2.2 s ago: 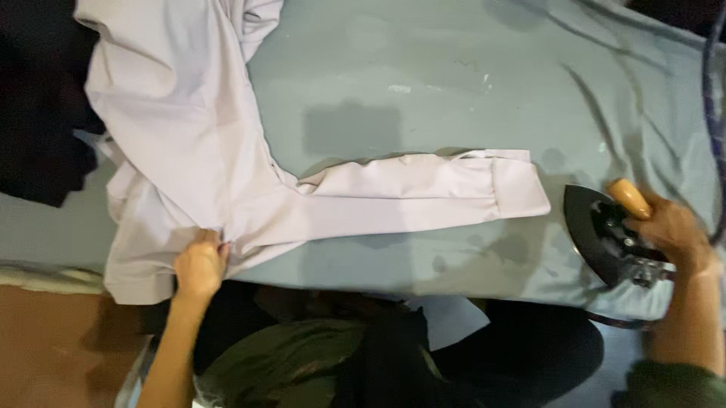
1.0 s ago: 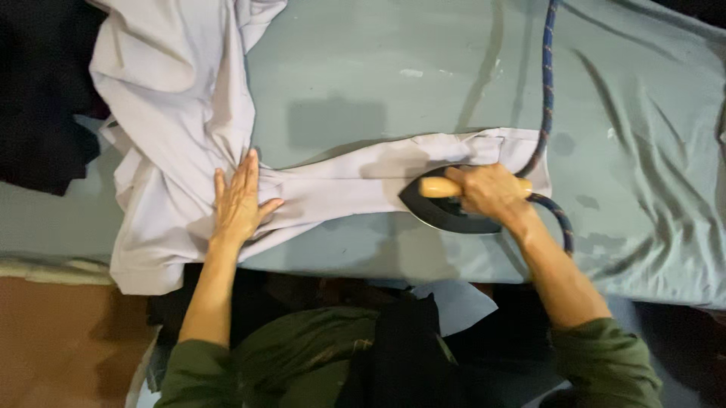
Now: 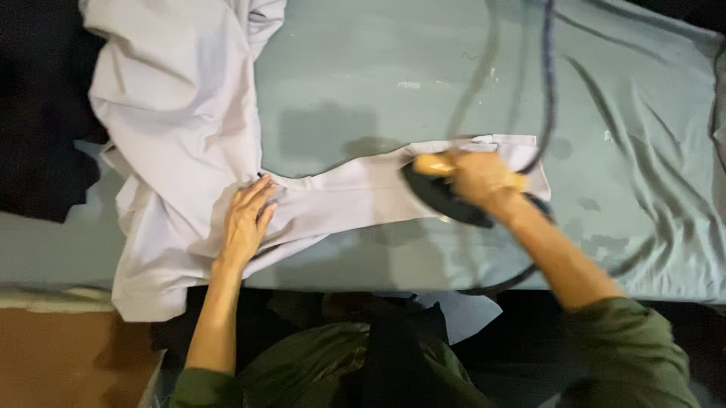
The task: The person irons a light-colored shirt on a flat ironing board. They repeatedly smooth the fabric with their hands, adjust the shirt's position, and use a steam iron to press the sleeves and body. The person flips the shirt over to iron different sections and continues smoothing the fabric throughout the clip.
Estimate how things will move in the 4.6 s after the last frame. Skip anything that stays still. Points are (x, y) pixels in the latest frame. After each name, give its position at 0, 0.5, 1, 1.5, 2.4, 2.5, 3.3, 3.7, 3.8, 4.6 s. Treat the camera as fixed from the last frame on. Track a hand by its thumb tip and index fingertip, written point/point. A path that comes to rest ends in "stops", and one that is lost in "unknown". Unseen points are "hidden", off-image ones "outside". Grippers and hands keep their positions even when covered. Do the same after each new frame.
light lilac long-sleeved shirt: (227, 156) (226, 158) (221, 149) (203, 170) (209, 161) (213, 165) (216, 160) (215, 165) (218, 160) (214, 147)
black steam iron with wooden handle: (459, 185) (605, 193) (614, 192) (614, 192) (503, 198) (486, 190) (504, 149) (476, 82) (470, 85) (574, 153)
left hand: (273, 206)/(272, 187) (269, 206)/(268, 186) (220, 173)/(219, 170) (224, 241)/(225, 228) (433, 173)/(423, 170) (428, 171)/(416, 161) (356, 145)/(352, 141) (355, 142)/(349, 130) (354, 153)/(346, 133) (180, 243)/(158, 230)
right hand: (459, 174)/(454, 154) (622, 177)/(630, 153) (521, 137)/(519, 136) (560, 193)/(561, 182) (505, 186)/(496, 169) (482, 177)/(469, 159) (507, 135)/(505, 118) (491, 70)/(491, 55) (486, 81)/(482, 66) (587, 135)/(596, 118)

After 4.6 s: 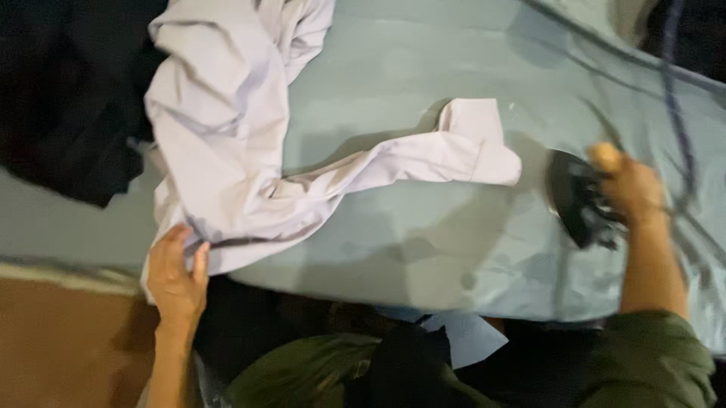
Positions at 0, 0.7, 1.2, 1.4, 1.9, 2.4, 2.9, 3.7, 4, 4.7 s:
light lilac long-sleeved shirt: (250, 159) (221, 149) (238, 159) (238, 168) (237, 165) (254, 65) (258, 151) (259, 149) (257, 149) (251, 152)
black steam iron with wooden handle: (590, 195) (632, 219) stops
left hand: (208, 243)/(190, 229) (77, 143)/(51, 141) (248, 196)/(245, 181) (294, 227)/(296, 204) (256, 219)/(267, 203) (92, 105)/(86, 80) (285, 251)/(274, 240) (479, 280)/(486, 241) (474, 281)/(481, 246) (482, 263)/(483, 222)
right hand: (604, 179)/(613, 163) (615, 137)/(616, 141) (524, 205)/(527, 200) (517, 219)/(516, 199) (560, 178)/(566, 168) (544, 120)/(545, 109) (544, 250)/(534, 237) (528, 241)/(541, 230) (524, 215)/(521, 192) (532, 219)/(542, 222)

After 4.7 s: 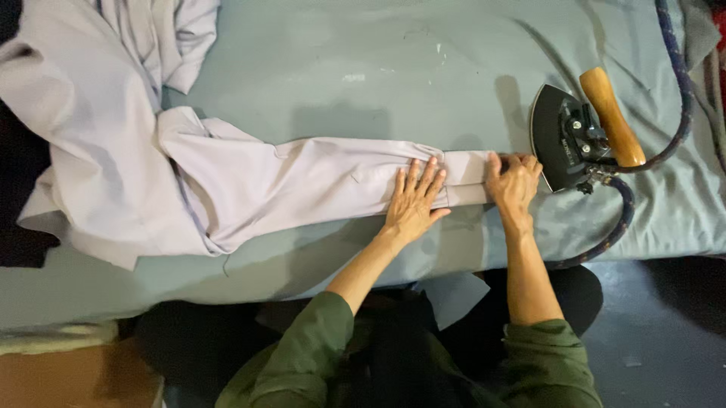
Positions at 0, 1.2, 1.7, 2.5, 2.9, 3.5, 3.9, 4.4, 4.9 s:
light lilac long-sleeved shirt: (181, 159) (201, 136) (5, 167) (179, 206) (194, 210) (193, 211) (169, 221) (178, 218) (185, 218)
left hand: (450, 212)/(443, 170) (270, 140)/(268, 106) unknown
right hand: (491, 155)/(503, 156) (660, 212)/(666, 205) (312, 223)/(308, 209) (503, 111)/(512, 103) (522, 145)/(526, 143) (474, 148)/(469, 130) (459, 147)/(457, 123) (471, 147)/(463, 134) (474, 138)/(460, 130)

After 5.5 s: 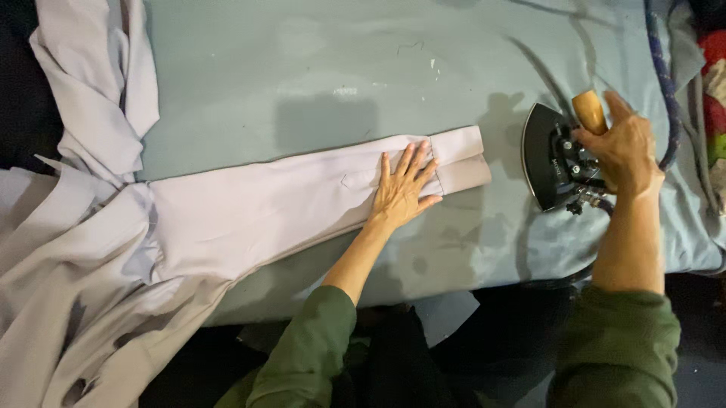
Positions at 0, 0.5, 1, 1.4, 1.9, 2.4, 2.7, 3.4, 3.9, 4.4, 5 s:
light lilac long-sleeved shirt: (159, 227) (160, 226) (155, 233) (150, 233) (152, 236) (151, 232) (145, 230) (145, 229) (140, 235) (155, 232) (122, 240)
black steam iron with wooden handle: (569, 154) (516, 160) (465, 165) (412, 168) (348, 176) (323, 216) (417, 149) (446, 143) (465, 139) (552, 161) (556, 158)
left hand: (439, 199)/(437, 158) (438, 187)/(435, 152) (195, 195)/(167, 165) (202, 191)/(163, 161) (204, 185)/(166, 157) (198, 185)/(165, 156) (195, 190)/(163, 161) (196, 193)/(161, 162) (196, 199)/(158, 169) (251, 266)/(237, 238) (198, 216)/(192, 215)
right hand: (579, 135)/(601, 99) (530, 145)/(542, 112) (482, 140)/(485, 119) (423, 141)/(420, 121) (356, 150)/(348, 131) (325, 190)/(310, 163) (425, 126)/(429, 101) (459, 117)/(462, 99) (486, 117)/(487, 97) (571, 133)/(582, 103) (469, 109)/(470, 114)

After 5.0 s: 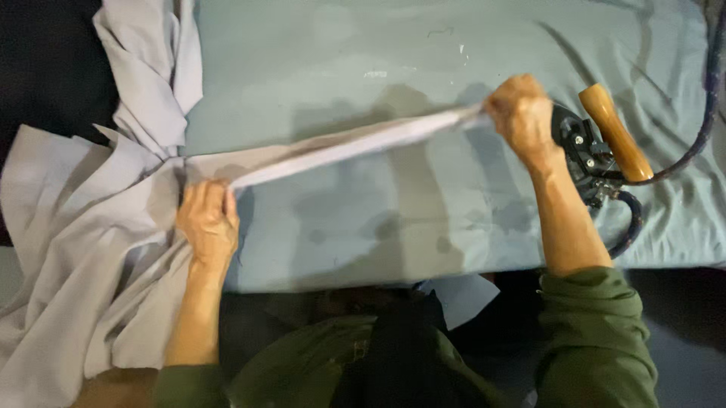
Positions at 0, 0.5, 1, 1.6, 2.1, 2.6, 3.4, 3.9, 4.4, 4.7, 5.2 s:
light lilac long-sleeved shirt: (165, 210) (204, 210) (208, 210) (202, 206) (191, 206) (198, 210) (190, 205) (203, 200) (193, 203) stops
black steam iron with wooden handle: (590, 147) (590, 147) (594, 138) (411, 133) (246, 158) (298, 202) (260, 181) (378, 206) (481, 108) (384, 117) (292, 157)
left hand: (231, 193)/(226, 191) (318, 235)/(310, 229) (203, 153)/(197, 145) (194, 169)/(177, 161) (173, 164)/(168, 161) (225, 224)/(179, 183) (148, 187)/(159, 165) (148, 185)/(159, 166) (141, 198)/(143, 180) (143, 198)/(141, 181) (152, 187)/(149, 169)
right hand: (495, 99)/(496, 104) (564, 116)/(565, 106) (617, 124)/(628, 105) (412, 124)/(397, 106) (238, 153)/(225, 141) (300, 202)/(282, 197) (264, 171)/(250, 164) (383, 198)/(371, 184) (488, 90)/(490, 72) (385, 105)/(374, 88) (293, 151)/(279, 144)

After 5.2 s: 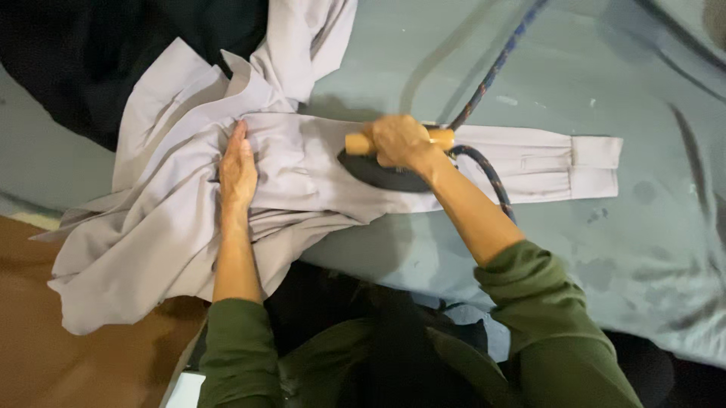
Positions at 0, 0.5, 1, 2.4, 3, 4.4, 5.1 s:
light lilac long-sleeved shirt: (272, 170) (277, 167) (270, 173) (336, 11) (351, 114) (343, 115) (342, 113)
black steam iron with wooden handle: (395, 156) (472, 230) (658, 213) (695, 233) (695, 233) (417, 133) (566, 210)
left hand: (244, 141)/(242, 123) (242, 141)/(239, 124) (233, 156)/(223, 135) (164, 75)/(155, 71) (229, 173)/(211, 164) (220, 173)/(209, 170) (222, 170)/(206, 164)
right hand: (387, 150)/(374, 139) (467, 220)/(456, 200) (676, 191)/(688, 177) unknown

